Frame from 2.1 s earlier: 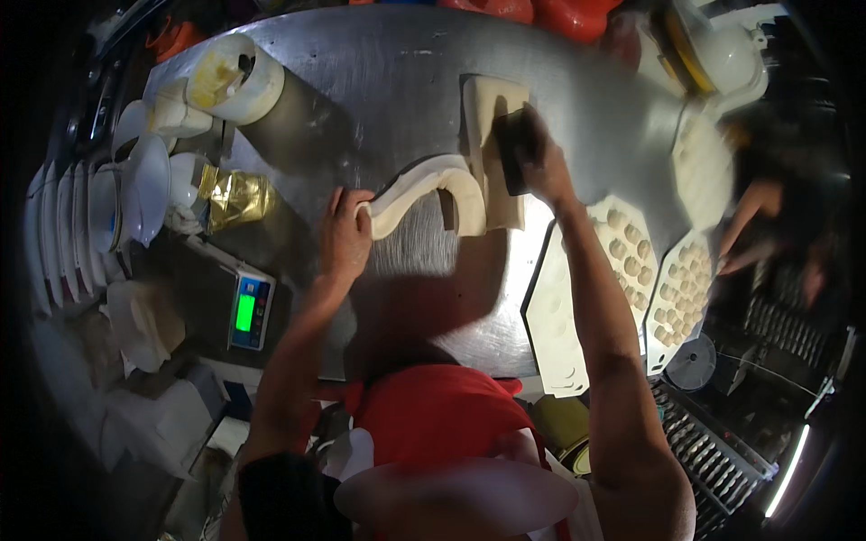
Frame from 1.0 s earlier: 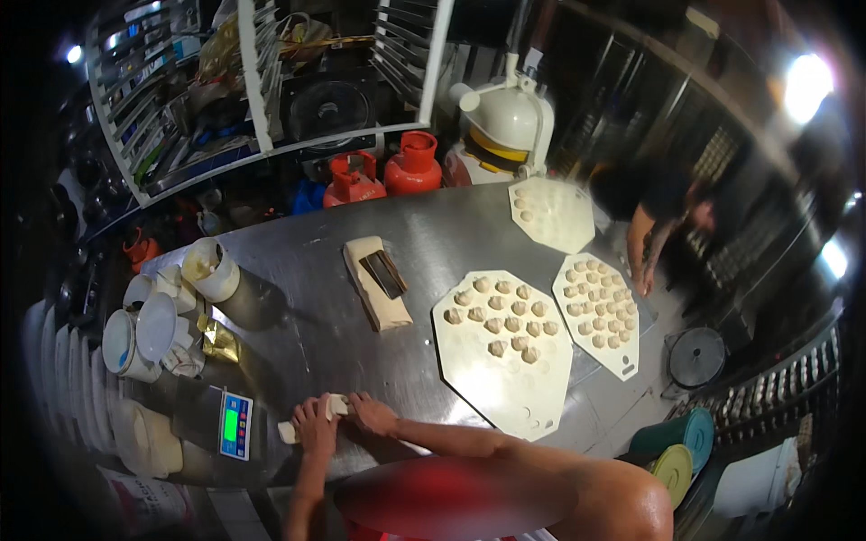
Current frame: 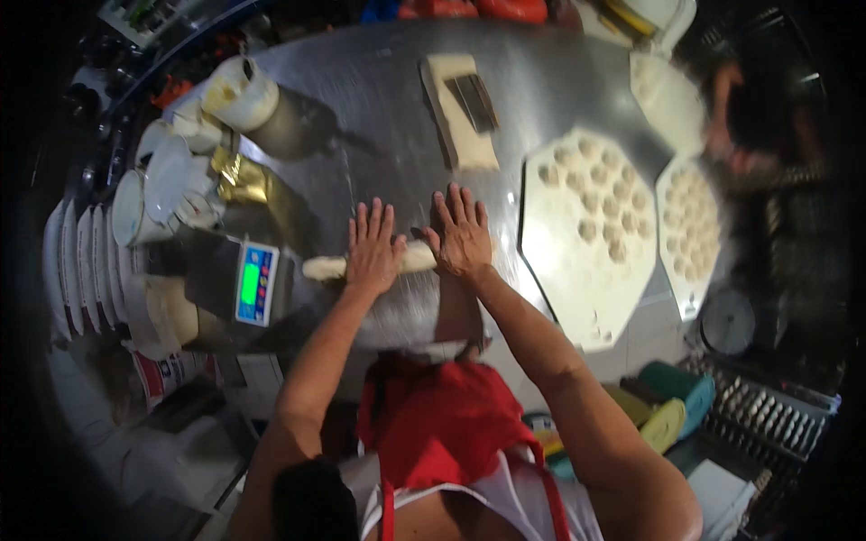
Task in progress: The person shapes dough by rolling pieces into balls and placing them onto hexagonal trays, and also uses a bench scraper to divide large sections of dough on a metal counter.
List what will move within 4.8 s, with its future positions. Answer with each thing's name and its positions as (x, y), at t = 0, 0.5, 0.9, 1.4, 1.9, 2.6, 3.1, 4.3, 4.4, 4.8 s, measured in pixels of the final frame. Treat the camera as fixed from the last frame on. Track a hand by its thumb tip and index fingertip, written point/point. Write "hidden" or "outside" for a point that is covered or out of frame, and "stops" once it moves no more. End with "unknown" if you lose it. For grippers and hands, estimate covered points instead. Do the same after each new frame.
long dough strip: (386, 261) (396, 260) (412, 274) (402, 322) (427, 313) (426, 285) (467, 279) (449, 275) (448, 274) (451, 265)
small dough ball: hidden hidden hidden hidden (540, 299) (548, 209) (557, 208) stops
small dough ball: hidden hidden hidden hidden hidden hidden (544, 240) (584, 200) (586, 196) (575, 213)
left hand: (404, 239)/(387, 206) (398, 242)/(373, 206) (400, 278)/(379, 243) (464, 318)/(458, 280) (509, 305)/(503, 294) (446, 266)/(449, 233) (509, 264)/(499, 260) (455, 282)/(461, 250) (453, 282)/(457, 251) (459, 270)/(458, 236)
right hand: (429, 228)/(444, 192) (442, 217)/(462, 176) (458, 284)/(475, 246) (476, 310)/(486, 289) (526, 277)/(529, 276) (522, 219)/(532, 205) (528, 226)/(531, 236) (579, 195)/(585, 185) (577, 202)/(579, 190) (519, 230)/(523, 220)

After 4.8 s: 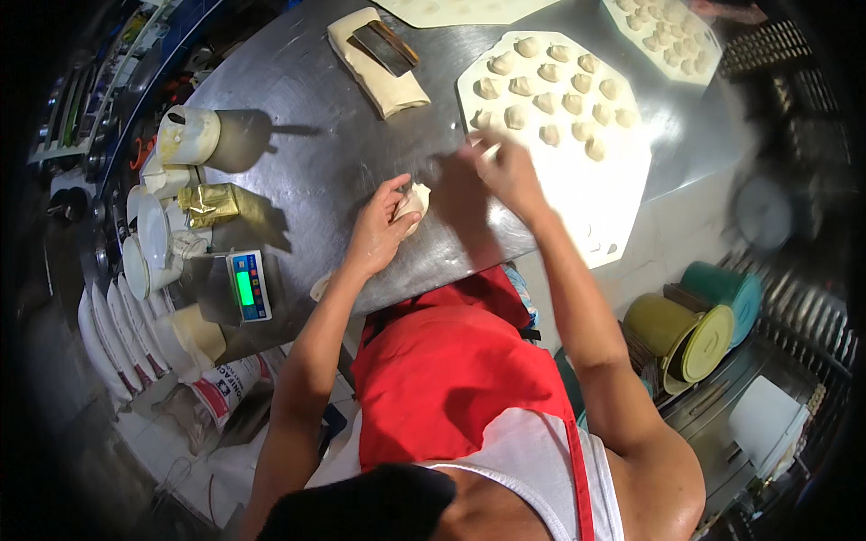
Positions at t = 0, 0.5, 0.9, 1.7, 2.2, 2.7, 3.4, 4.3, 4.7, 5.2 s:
long dough strip: (409, 211) (428, 234) (420, 229) (453, 236) (451, 209) (462, 229) (479, 209) (517, 196) (466, 222) (495, 204)
small dough ball: hidden (477, 187) (499, 161) (512, 138) stops
small dough ball: hidden hidden hidden (507, 181) (548, 147) (553, 139) stops
small dough ball: hidden hidden hidden hidden hidden (508, 198) (585, 154) (572, 149) stops
small dough ball: hidden hidden hidden hidden hidden hidden hidden (614, 150) (592, 151) hidden
left hand: (417, 214)/(408, 180) (462, 219)/(457, 215) (440, 201)/(432, 186) (492, 206)/(479, 212) (459, 198)/(459, 169) (490, 216)/(487, 213) (488, 202)/(483, 170) (541, 185)/(526, 182) (498, 202)/(499, 212) (508, 193)/(507, 154)
right hand: (465, 155)/(472, 143) (451, 180)/(468, 185) (495, 156)/(495, 149) (492, 177)/(503, 181) (537, 153)/(545, 143) (482, 192)/(506, 196) (569, 165)/(581, 152) (620, 151)/(614, 147) (600, 154)/(603, 142) (588, 129)/(562, 126)

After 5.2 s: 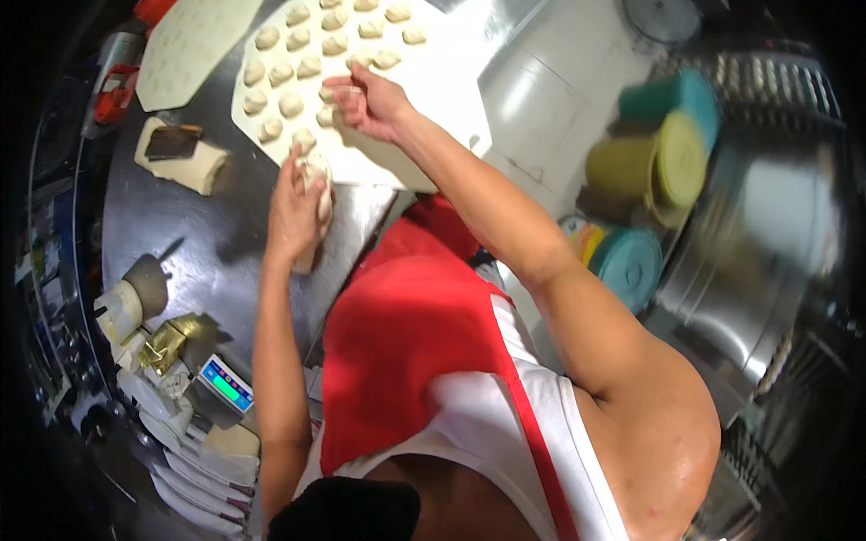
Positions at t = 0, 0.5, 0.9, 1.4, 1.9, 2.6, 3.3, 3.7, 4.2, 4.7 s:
long dough strip: (318, 200) (290, 251) (333, 209) (330, 206) (310, 241) (293, 273) (293, 244) (323, 266) (330, 235) (335, 255)
small dough ball: hidden (282, 231) (328, 176) (410, 67) (395, 41) stops
small dough ball: hidden hidden hidden hidden hidden hidden hidden (331, 185) (406, 101) (416, 84)
left hand: (318, 184)/(299, 150) (306, 223)/(307, 201) (355, 180)/(349, 170) (334, 183)/(318, 150) (314, 229)/(294, 191) (297, 296)/(278, 280) (304, 248)/(302, 234) (343, 206)/(334, 202) (326, 217)/(309, 186) (349, 223)/(350, 222)
right hand: (353, 62)/(325, 84) (295, 228)/(291, 209) (314, 188)/(328, 173) (414, 68)/(412, 59) (337, 179)/(337, 156) (427, 112)/(414, 75) (277, 236)/(287, 222) (297, 221)/(315, 215) (393, 113)/(396, 100) (323, 222)/(344, 205)

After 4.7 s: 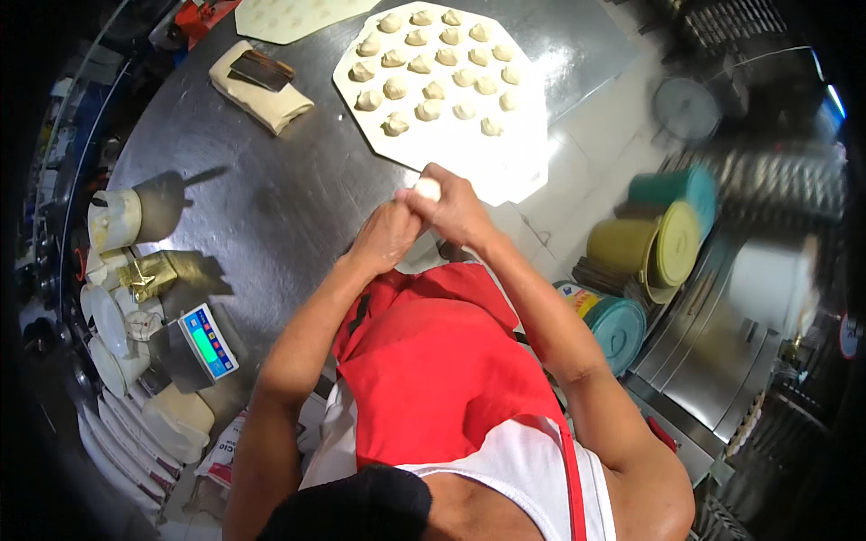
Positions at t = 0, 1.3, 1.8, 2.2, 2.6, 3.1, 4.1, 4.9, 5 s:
long dough strip: (395, 230) (406, 222) (346, 239) (334, 188) (423, 251) (474, 273) (425, 265) (368, 181) (376, 188)
small dough ball: (428, 189) (427, 141) (427, 141) (427, 141) (427, 141) (427, 141) (427, 141) (427, 141) (445, 146)
small dough ball: hidden (432, 173) (469, 135) (467, 144) (467, 144) (467, 144) (467, 144) (467, 144) (485, 145)
left hand: (419, 205)/(414, 208) (429, 202)/(420, 198) (358, 229)/(349, 234) (345, 200)/(327, 188) (420, 273)/(412, 242) (463, 292)/(455, 267) (436, 254)/(424, 255) (375, 142)/(374, 154) (384, 149)/(381, 160)
right hand: (406, 190)/(423, 186) (408, 177)/(421, 181) (454, 142)/(456, 132) (386, 474)/(367, 483) (319, 533)/(328, 534) outside (566, 254)/(556, 254) (510, 172)/(531, 150) (516, 171)/(527, 157)

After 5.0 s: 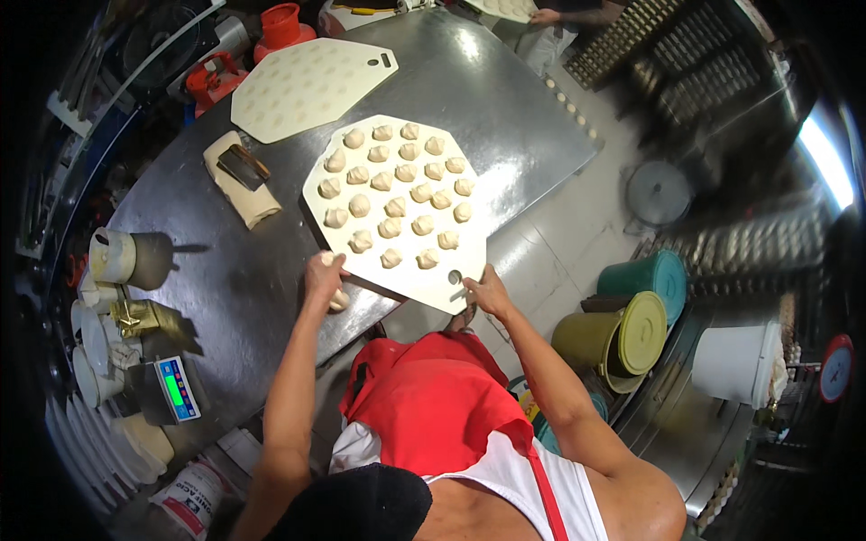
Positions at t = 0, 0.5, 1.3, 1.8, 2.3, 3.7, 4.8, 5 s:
long dough strip: (334, 287) (462, 277) (281, 298) (284, 305) (286, 307) (312, 312) (349, 223) (328, 266)
white polygonal tray: (396, 208) (502, 197) (535, 153) stops
white polygonal tray: (309, 88) (309, 88) (309, 88) (306, 91) (325, 102) (398, 205) stops
small dough ball: (330, 188) (451, 185) (490, 142) hidden hidden hidden hidden hidden
small dough ball: (357, 176) (471, 173) (505, 131) hidden hidden hidden hidden hidden
small dough ball: (336, 218) (466, 209) hidden hidden hidden hidden hidden hidden
small dough ball: (359, 206) (477, 201) (514, 153) hidden hidden hidden hidden hidden
small dough ball: (395, 207) (510, 198) hidden hidden hidden hidden hidden hidden
small dough ball: (463, 187) (557, 176) hidden hidden hidden hidden hidden hidden
small dough ball: (463, 212) (557, 200) hidden hidden hidden hidden hidden hidden
small dough ball: (448, 239) (549, 224) hidden hidden hidden hidden hidden hidden
small dough ball: (391, 258) (511, 244) (545, 189) hidden hidden hidden hidden hidden
small dough ball: (428, 258) (538, 240) (567, 186) hidden hidden hidden hidden hidden
small dough ball: hidden hidden hidden hidden hidden hidden (354, 184) (334, 225)
left hand: (343, 253)/(341, 262) (473, 261)/(466, 262) (309, 281)/(290, 269) (308, 292)/(292, 282) (315, 294)/(297, 282) (311, 299)/(289, 258) (361, 217)/(352, 223) (345, 235)/(339, 227)
right hand: (466, 278)/(480, 263) (563, 254)/(560, 256) (462, 178)/(461, 179) (394, 65)/(398, 68) (419, 80)/(422, 80) (318, 299)/(317, 270) (339, 186)/(348, 192) (319, 232)/(328, 228)

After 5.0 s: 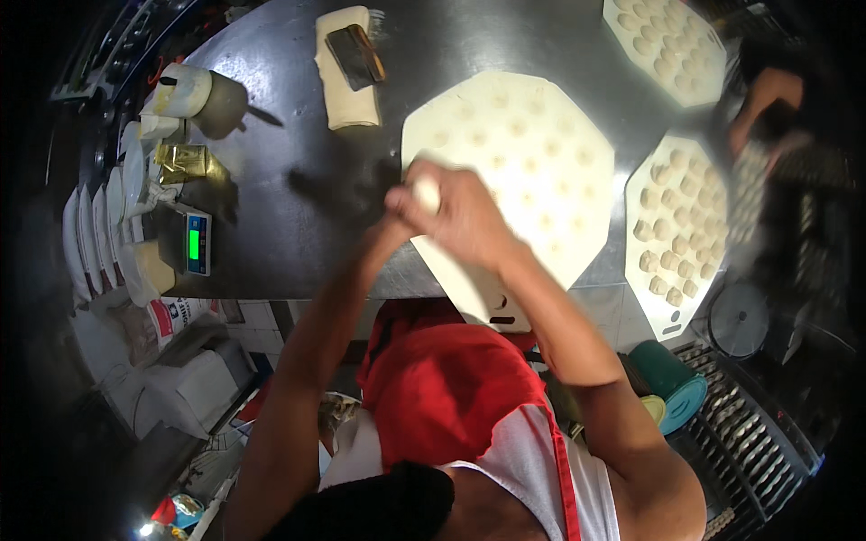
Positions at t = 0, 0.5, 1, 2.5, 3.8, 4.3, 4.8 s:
dark bench scraper: (355, 57) (355, 57) (355, 57) (355, 57) (354, 44) (303, 23) outside
long dough strip: (403, 210) (403, 215) (365, 251) (410, 193) (297, 137) hidden hidden
thick dough slab: (346, 69) (346, 69) (346, 69) (346, 69) (346, 69) (365, 61) (375, 73)
small dough ball: (426, 193) (476, 107) stops
small dough ball: hidden hidden (376, 238) (515, 98) stops
left hand: (440, 190)/(440, 175) (410, 202)/(406, 163) (377, 254)/(384, 237) (410, 218)/(420, 227) (297, 137)/(288, 127) (356, 27)/(351, 13) (360, 31)/(349, 16)
right hand: (402, 195)/(419, 190) (410, 185)/(422, 169) (351, 252)/(380, 239) (405, 190)/(414, 176) (391, 59)/(401, 50) (352, 38)/(367, 7) (358, 19)/outside

